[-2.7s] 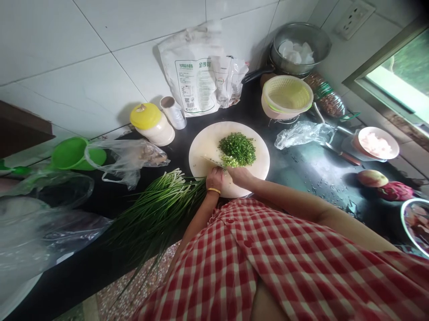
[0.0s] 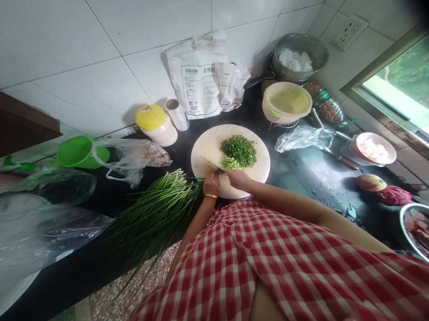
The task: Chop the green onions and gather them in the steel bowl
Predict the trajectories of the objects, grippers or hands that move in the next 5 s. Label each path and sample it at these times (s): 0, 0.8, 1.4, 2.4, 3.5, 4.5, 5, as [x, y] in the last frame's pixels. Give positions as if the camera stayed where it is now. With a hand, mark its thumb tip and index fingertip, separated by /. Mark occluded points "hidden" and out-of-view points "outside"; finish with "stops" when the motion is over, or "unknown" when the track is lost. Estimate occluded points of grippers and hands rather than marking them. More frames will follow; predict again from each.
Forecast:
kitchen knife: [215, 166] [218, 167] [216, 169] [219, 164] [229, 172] [219, 167] [218, 168]
right hand: [232, 178]/[227, 174] [236, 180]/[231, 176] [233, 181]/[229, 177] [236, 176]/[231, 173] [247, 184]/[242, 181] [235, 180]/[231, 176] [235, 182]/[231, 177]

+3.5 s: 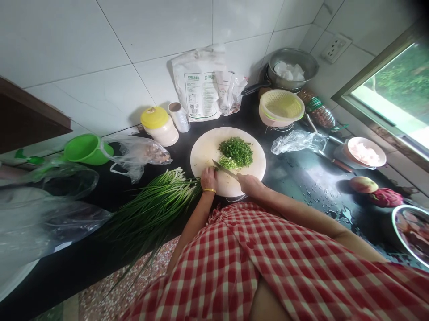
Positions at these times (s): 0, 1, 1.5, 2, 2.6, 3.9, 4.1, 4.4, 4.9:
kitchen knife: [226, 170] [217, 166] [216, 166] [217, 164] [214, 166] [223, 163] [221, 164] [218, 166] [216, 167]
right hand: [243, 182]/[239, 180] [232, 178]/[228, 174] [232, 179]/[228, 175] [233, 176]/[228, 172] [231, 178]/[226, 175] [237, 173]/[233, 171] unknown

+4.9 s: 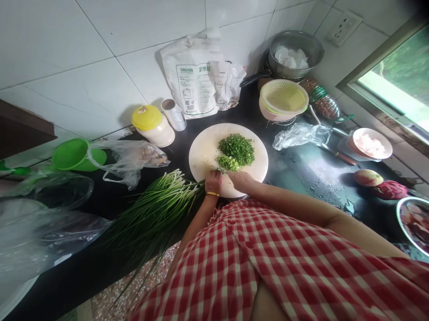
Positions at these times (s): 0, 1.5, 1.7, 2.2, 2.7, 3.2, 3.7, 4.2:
small bunch of green onions: [208, 180] [209, 178] [211, 177] [210, 178] [210, 178] [211, 178] [212, 179] [221, 171]

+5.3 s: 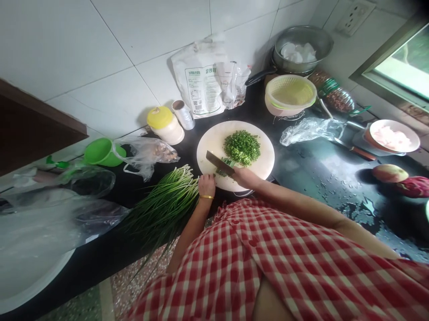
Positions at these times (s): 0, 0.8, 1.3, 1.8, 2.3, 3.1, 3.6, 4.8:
kitchen knife: [221, 164] [243, 160] [217, 169] [214, 168] [243, 158] [245, 164] [238, 160] [226, 161]
left hand: [214, 178]/[213, 176] [222, 164]/[222, 157] [213, 175]/[210, 172] [213, 173]/[211, 174] [211, 167]/[211, 167] [227, 169]/[225, 160] [226, 173]/[222, 162] [228, 170]/[222, 161]
right hand: [234, 175]/[234, 173] [255, 172]/[255, 171] [232, 182]/[228, 178] [229, 182]/[226, 178] [253, 172]/[253, 169] [260, 178]/[257, 175] [253, 173]/[248, 169] [238, 170]/[235, 168]

